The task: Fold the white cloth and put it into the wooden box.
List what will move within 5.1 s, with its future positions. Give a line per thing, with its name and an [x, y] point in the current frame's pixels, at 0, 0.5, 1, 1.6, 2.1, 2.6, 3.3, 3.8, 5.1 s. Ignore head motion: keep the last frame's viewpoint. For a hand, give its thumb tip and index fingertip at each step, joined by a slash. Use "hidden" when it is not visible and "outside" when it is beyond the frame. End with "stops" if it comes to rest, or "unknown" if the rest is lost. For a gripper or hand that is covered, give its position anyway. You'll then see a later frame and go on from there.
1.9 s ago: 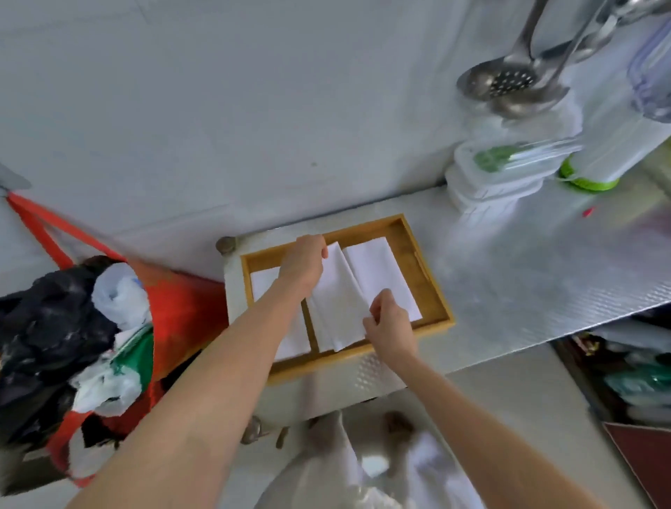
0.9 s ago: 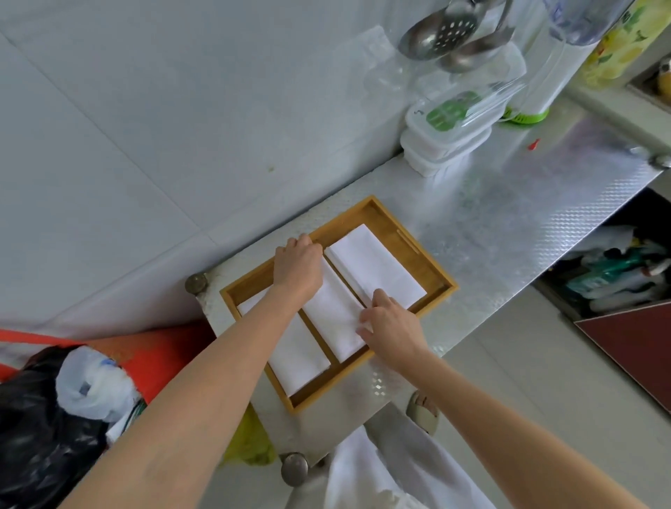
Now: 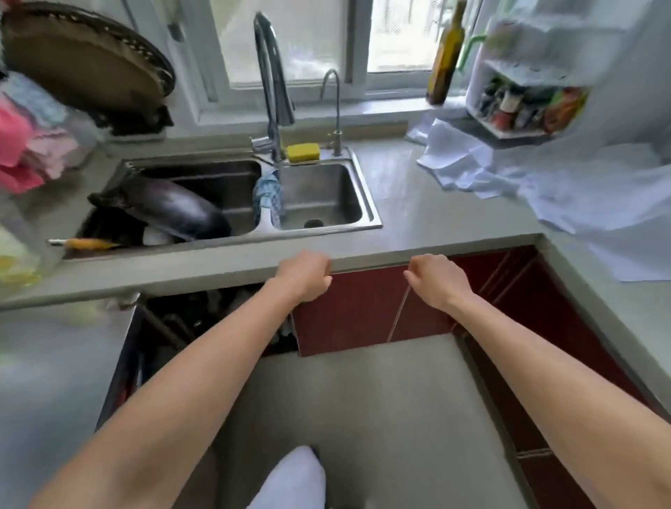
white cloth: [458, 154] [458, 154] [458, 154] [457, 145] [471, 131] [449, 162] [458, 136] [454, 202] [446, 223]
left hand: [330, 272]/[325, 273] [407, 170]/[406, 168] [434, 165]/[433, 162] [428, 165]/[427, 147] [440, 103]/[453, 103] [438, 124]/[425, 129] [424, 139]/[421, 149] [433, 223]/[412, 224] [409, 195]/[406, 202]
right hand: [407, 267]/[412, 274] [472, 182]/[472, 191] [458, 174]/[461, 172] [461, 159]/[454, 162] [490, 94]/[488, 95] [485, 142]/[490, 139] [513, 134]/[510, 141] [502, 219]/[502, 214] [468, 194]/[467, 199]

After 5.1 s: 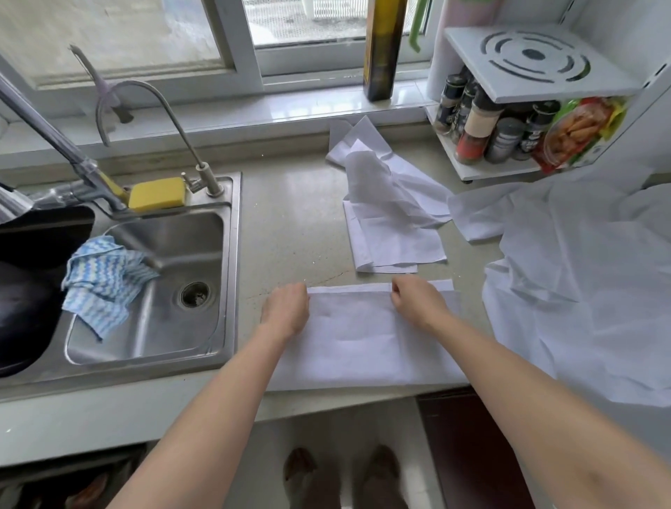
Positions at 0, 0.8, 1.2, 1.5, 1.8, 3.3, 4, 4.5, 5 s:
white cloth: [359, 336] [355, 334] [354, 335] [356, 334] [369, 333] [369, 331] [367, 332] [362, 328] [373, 324]
left hand: [300, 291]/[298, 297] [287, 290]/[289, 286] [283, 290]/[289, 286] [286, 289]/[290, 286] [286, 288]/[292, 288] [366, 375]/[368, 311] [363, 383]/[353, 305] [357, 380]/[352, 294] [368, 381]/[364, 288]
right hand: [398, 289]/[398, 294] [400, 280]/[394, 280] [402, 279]/[394, 276] [384, 274]/[381, 266] [335, 318]/[335, 287] [465, 356]/[471, 342] [408, 355]/[417, 322] [435, 332]/[460, 327] [457, 324]/[464, 335]

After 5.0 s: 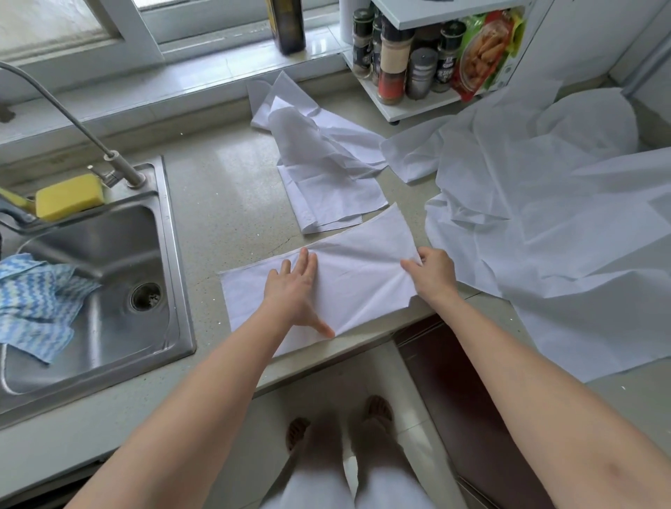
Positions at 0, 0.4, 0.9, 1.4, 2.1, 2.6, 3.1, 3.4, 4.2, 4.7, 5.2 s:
white cloth: [327, 281] [300, 298] [278, 302] [281, 303] [278, 304] [274, 307] [276, 304] [275, 306] [282, 304] [282, 306] [286, 307]
left hand: [331, 335]/[312, 249] [278, 283]/[269, 263] [252, 354]/[244, 309] [253, 356]/[234, 301] [245, 360]/[231, 301] [252, 363]/[232, 298] [248, 355]/[235, 301] [252, 361]/[234, 301] [255, 361]/[231, 287] [254, 363]/[241, 276] [252, 363]/[245, 272]
right hand: [405, 262]/[414, 272] [352, 237]/[360, 246] [261, 308]/[261, 308] [252, 326]/[246, 292] [237, 338]/[235, 310] [329, 349]/[321, 326] [344, 338]/[313, 326] [344, 330]/[324, 323] [350, 324]/[339, 326] [288, 317]/[281, 283] [340, 275]/[303, 271]

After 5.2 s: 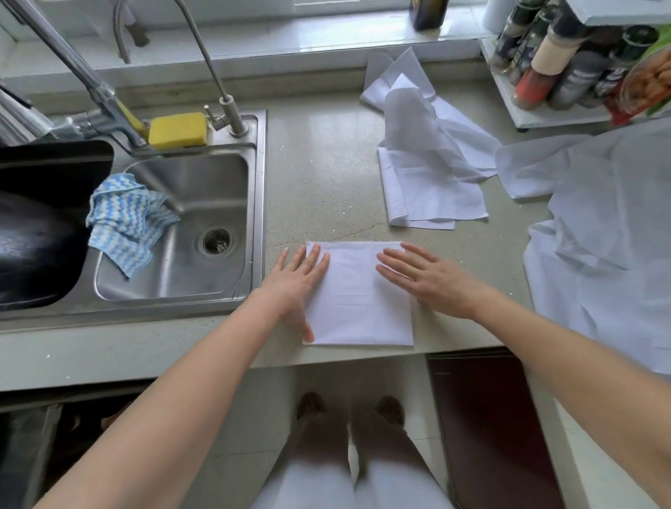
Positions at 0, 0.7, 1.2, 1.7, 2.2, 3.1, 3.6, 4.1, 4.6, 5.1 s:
white cloth: [358, 294] [359, 298] [357, 296] [356, 282] [359, 283] [358, 280] [350, 281] [356, 280] [361, 283] [71, 472]
left hand: [312, 338]/[326, 248] [360, 312]/[356, 278] [318, 331]/[333, 318] [316, 270]/[315, 275] [307, 265]/[304, 271] [300, 270]/[305, 269] [300, 260]/[302, 247] [324, 276]/[328, 247] [323, 274]/[318, 277] [15, 488]/[26, 501]
right hand: [420, 277]/[383, 263] [415, 353]/[406, 347] [401, 321]/[399, 325] [399, 275]/[404, 280] [404, 266]/[405, 275] [399, 271]/[403, 246] [351, 281]/[355, 249] [387, 280]/[392, 247] [401, 256]/[404, 259] [140, 397]/[144, 391]

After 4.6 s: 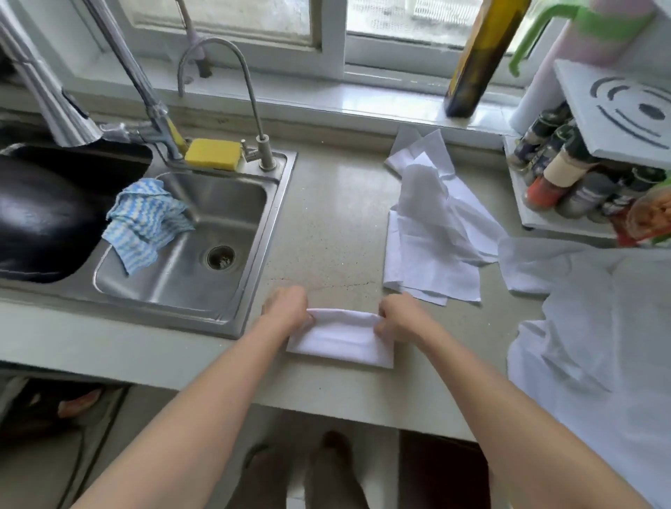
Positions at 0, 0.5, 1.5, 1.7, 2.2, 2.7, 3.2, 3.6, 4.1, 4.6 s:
white cloth: [342, 337] [4, 459] hidden hidden hidden hidden hidden hidden hidden hidden
left hand: [309, 317]/[303, 319] outside unknown
right hand: [388, 320]/[390, 323] [96, 398]/[102, 392] unknown

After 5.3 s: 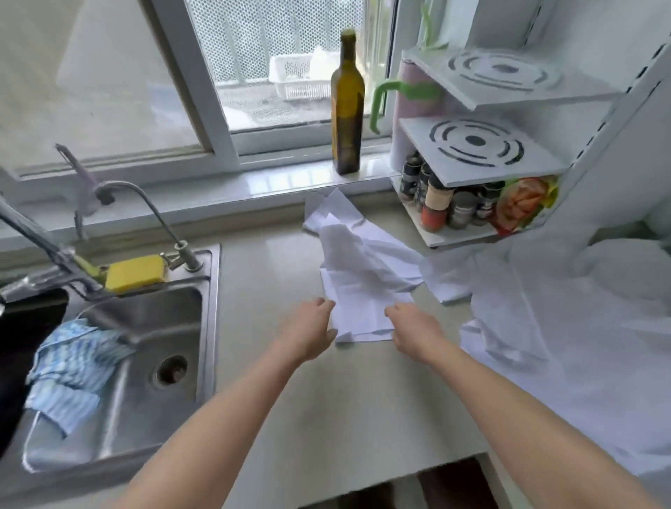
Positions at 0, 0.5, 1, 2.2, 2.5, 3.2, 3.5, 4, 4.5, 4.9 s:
white cloth: [359, 285] [353, 283] [301, 297] [296, 304] [303, 375] [303, 397] stops
left hand: [335, 326]/[331, 301] [329, 319]/[330, 310] [242, 293]/[258, 286] [241, 345]/[242, 357] [245, 437]/[245, 438] [253, 360]/[251, 365] [246, 351]/[255, 356] [244, 344]/[251, 350] [243, 333]/[249, 337] [245, 340]/[256, 338]
right hand: [404, 326]/[392, 317] [393, 306]/[384, 307] [335, 301]/[344, 296] [376, 343]/[367, 327] [367, 432]/[357, 406] [354, 356]/[356, 360] [352, 342]/[348, 347] [357, 338]/[352, 340] [360, 336]/[355, 336] [363, 331]/[354, 327]

